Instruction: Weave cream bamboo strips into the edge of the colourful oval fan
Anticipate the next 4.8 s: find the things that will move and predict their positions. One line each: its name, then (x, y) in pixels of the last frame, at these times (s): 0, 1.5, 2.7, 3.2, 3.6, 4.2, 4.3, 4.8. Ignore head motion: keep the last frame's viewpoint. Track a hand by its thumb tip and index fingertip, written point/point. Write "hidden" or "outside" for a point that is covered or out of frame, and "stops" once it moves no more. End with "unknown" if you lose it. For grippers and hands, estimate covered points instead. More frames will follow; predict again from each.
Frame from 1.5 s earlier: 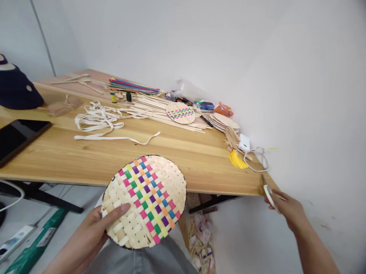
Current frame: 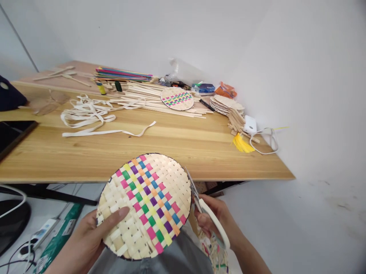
colourful woven oval fan: (144, 205) (150, 213) (152, 215) (153, 213) (154, 216) stops
white-handled scissors: (205, 208) (211, 216) (211, 210) stops
left hand: (131, 208)/(132, 199) (138, 213)/(137, 206) (141, 217)/(141, 207) (143, 214)/(144, 204) (143, 215)/(144, 209) (142, 220)/(144, 210) (142, 219)/(144, 209) (143, 214)/(145, 211)

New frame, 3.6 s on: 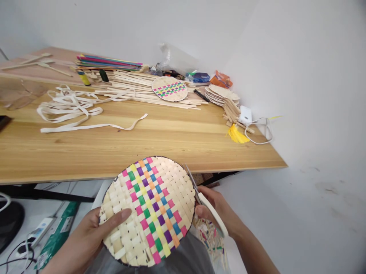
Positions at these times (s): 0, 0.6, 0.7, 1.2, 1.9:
left hand: (135, 211)/(138, 204) (134, 215)/(138, 205) (134, 214)/(137, 204) (135, 210)/(139, 206) (134, 218)/(137, 207)
right hand: (193, 210)/(186, 198) (189, 209)/(188, 204) (189, 208)/(189, 205) (192, 211)/(187, 201) (190, 209)/(189, 207)

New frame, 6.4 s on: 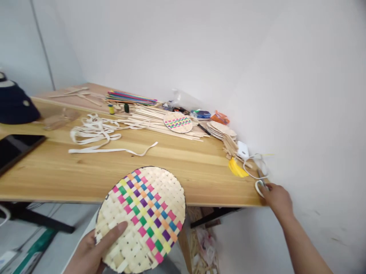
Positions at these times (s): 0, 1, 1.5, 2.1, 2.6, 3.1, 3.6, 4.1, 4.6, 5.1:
colourful woven oval fan: (141, 218) (149, 204) (129, 190) (150, 174) (160, 170) (158, 169) (156, 169) (155, 170) stops
long flexible cream strip: (113, 150) (113, 150) (113, 150) (136, 140) (157, 140) (162, 140) (161, 140) (160, 137) (162, 140) (159, 140)
right hand: (260, 183)/(259, 186) (170, 166)/(169, 173) (152, 151)/(151, 160) (165, 130)/(165, 136) (169, 140)/(170, 144) (165, 142)/(166, 145) (164, 143)/(162, 145) (164, 144)/(162, 147) (166, 140)/(163, 143) (168, 141)/(167, 142)

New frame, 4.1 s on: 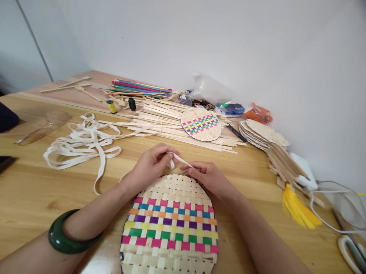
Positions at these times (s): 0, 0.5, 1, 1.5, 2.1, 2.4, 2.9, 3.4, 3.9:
colourful woven oval fan: (170, 227) (169, 228) (168, 227) (168, 223) (163, 224) (163, 225) (162, 226) stops
long flexible cream strip: (178, 158) (181, 164) (175, 162) (173, 162) (172, 167) (172, 168) (174, 162) (171, 164) (170, 164)
left hand: (175, 153)/(179, 154) (179, 160)/(178, 164) (179, 164)/(181, 161) (178, 170)/(180, 161) (179, 173)/(186, 172) (179, 175)/(186, 174) (179, 167)/(185, 159) (178, 174)/(185, 161) (179, 174)/(184, 163)
right hand: (184, 170)/(180, 172) (187, 163)/(181, 164) (189, 165)/(187, 163) (188, 168)/(186, 169) (182, 183)/(182, 184) (182, 185)/(181, 185) (180, 186)/(182, 187) (184, 175)/(181, 175) (186, 174)/(180, 176)

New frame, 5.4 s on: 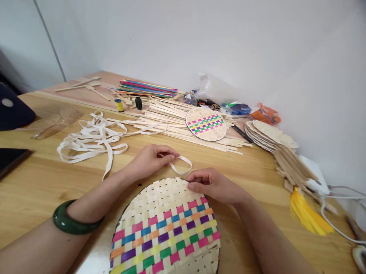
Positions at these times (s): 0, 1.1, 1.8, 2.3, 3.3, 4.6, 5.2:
colourful woven oval fan: (166, 232) (174, 214) (175, 225) (174, 224) (178, 225) (170, 236) (172, 235)
long flexible cream strip: (183, 161) (179, 153) (188, 161) (183, 159) (171, 164) (178, 176) (180, 172)
left hand: (178, 157)/(180, 157) (184, 157)/(180, 162) (185, 158)/(179, 161) (181, 153)/(175, 158) (166, 161)/(165, 165) (180, 174)/(180, 180) (179, 168)/(175, 176)
right hand: (186, 186)/(187, 192) (192, 167)/(189, 168) (198, 165)/(198, 171) (196, 165)/(197, 173) (192, 170)/(193, 174) (184, 182)/(182, 183) (187, 185)/(185, 182)

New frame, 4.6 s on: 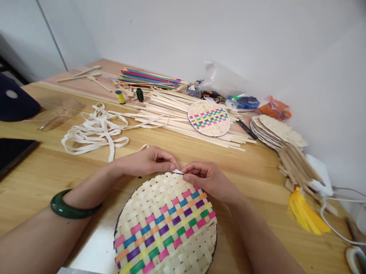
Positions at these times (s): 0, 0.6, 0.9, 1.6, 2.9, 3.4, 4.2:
colourful woven oval fan: (166, 227) (168, 227) (170, 227) (169, 226) (171, 223) (170, 222) (170, 218)
left hand: (178, 170)/(179, 176) (177, 164)/(174, 171) (174, 164)/(171, 170) (180, 164)/(170, 176) (180, 164)/(173, 176) (181, 164)/(168, 178) (182, 172)/(179, 175)
right hand: (182, 177)/(181, 178) (184, 181)/(183, 177) (185, 180)/(184, 175) (185, 178)/(184, 176) (186, 175)/(185, 171) (186, 175)/(185, 172) (190, 161)/(186, 172)

